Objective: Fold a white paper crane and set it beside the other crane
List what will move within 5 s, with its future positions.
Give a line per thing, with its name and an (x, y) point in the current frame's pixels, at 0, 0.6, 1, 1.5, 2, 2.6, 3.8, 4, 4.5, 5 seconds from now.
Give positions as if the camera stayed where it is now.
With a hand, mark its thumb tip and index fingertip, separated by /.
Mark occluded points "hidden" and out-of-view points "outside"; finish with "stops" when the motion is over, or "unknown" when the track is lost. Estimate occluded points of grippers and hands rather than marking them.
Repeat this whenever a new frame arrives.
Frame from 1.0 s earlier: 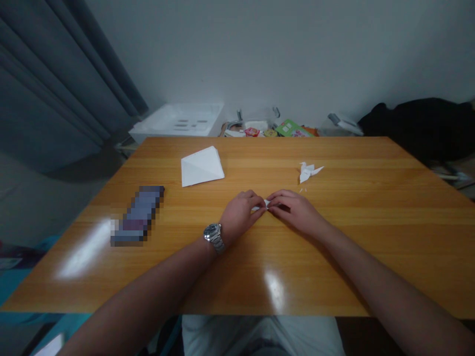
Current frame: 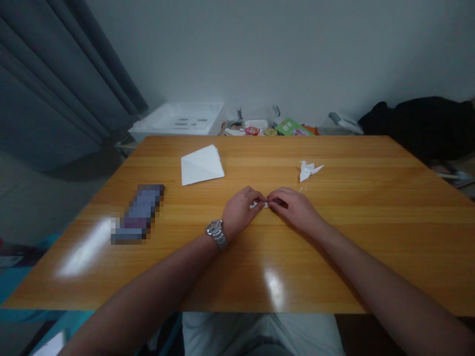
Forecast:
left hand: (264, 203)/(265, 203) (265, 206)/(267, 204) (263, 213)/(266, 202) (263, 216)/(266, 203) (262, 217)/(266, 202) (261, 218)/(264, 203) (262, 221)/(264, 203) (261, 219)/(264, 206) (261, 220)/(264, 206) (269, 222)/(270, 203)
right hand: (270, 203)/(269, 205) (274, 209)/(265, 206) (276, 211)/(265, 202) (275, 218)/(263, 202) (276, 213)/(264, 204) stops

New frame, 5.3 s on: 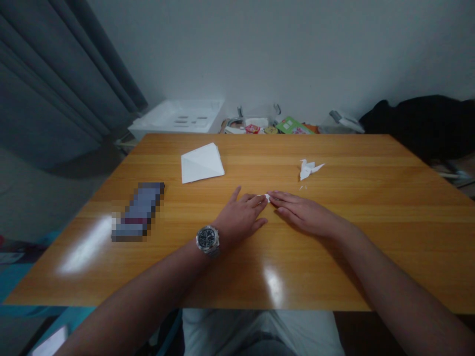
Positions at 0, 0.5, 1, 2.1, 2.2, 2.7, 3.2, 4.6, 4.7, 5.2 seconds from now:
left hand: (267, 220)/(270, 202) (267, 217)/(269, 201) (264, 212)/(267, 199) (263, 204)/(264, 204) (263, 204)/(265, 204) (265, 205)/(265, 205) (265, 204)/(265, 205) (266, 204)/(265, 206) (267, 204)/(266, 206) (262, 200)/(262, 201)
right hand: (278, 212)/(267, 199) (280, 214)/(268, 203) (277, 207)/(268, 201) (272, 204)/(270, 205) (272, 204)/(270, 205) (273, 204)/(271, 206) (273, 202)/(270, 204) (270, 206)/(269, 206) (271, 204)/(270, 206) (279, 198)/(278, 200)

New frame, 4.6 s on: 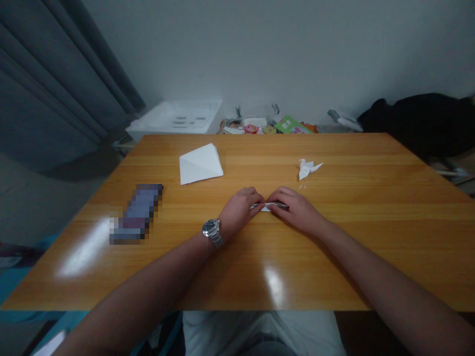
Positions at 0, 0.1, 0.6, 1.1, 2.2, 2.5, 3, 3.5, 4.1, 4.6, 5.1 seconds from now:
right hand: (269, 207)/(268, 206) (270, 204)/(269, 206) (278, 198)/(277, 199) (275, 201)/(274, 203) (273, 203)/(272, 203) (275, 201)/(276, 200) (272, 204)/(273, 203) (273, 203)/(274, 204) (270, 205)/(275, 208) (276, 206)/(274, 211) (271, 209)/(274, 211)

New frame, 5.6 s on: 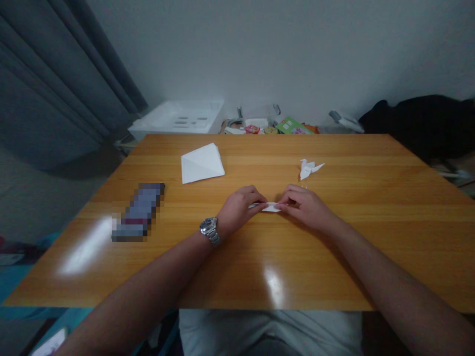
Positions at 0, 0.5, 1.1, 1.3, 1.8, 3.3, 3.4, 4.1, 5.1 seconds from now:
right hand: (277, 207)/(282, 209) (280, 204)/(282, 207) (283, 199)/(282, 202) (281, 201)/(278, 201) (277, 202)/(275, 203) (275, 204)/(274, 205) (274, 205)/(271, 201) (273, 204)/(271, 204) (271, 204)/(270, 206)

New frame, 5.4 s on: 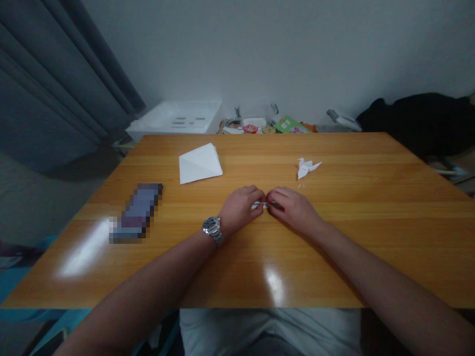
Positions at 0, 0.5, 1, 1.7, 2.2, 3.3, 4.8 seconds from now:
right hand: (269, 205)/(268, 207) (268, 206)/(266, 207) (272, 204)/(268, 205) (275, 204)/(269, 203) (273, 203)/(272, 204) (276, 200)/(274, 202) (277, 196)/(276, 198)

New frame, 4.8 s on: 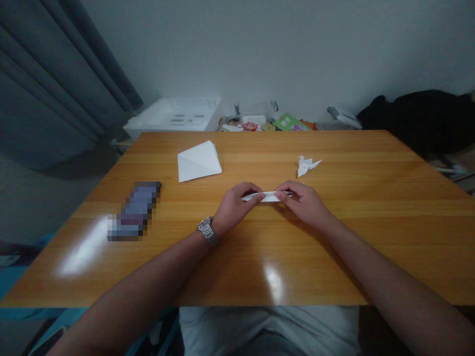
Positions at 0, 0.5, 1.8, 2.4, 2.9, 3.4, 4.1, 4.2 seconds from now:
left hand: (264, 195)/(261, 196) (265, 198)/(262, 199) (270, 207)/(267, 205) (258, 201)/(259, 199) (257, 197)/(256, 199) (266, 210)/(263, 203) (268, 221)/(271, 203) (268, 221)/(271, 203)
right hand: (277, 193)/(276, 196) (273, 201)/(272, 200) (271, 204)/(271, 206) (269, 204)/(264, 199) (270, 208)/(262, 203) (275, 208)/(264, 199) (277, 204)/(266, 198) (277, 204)/(266, 197)

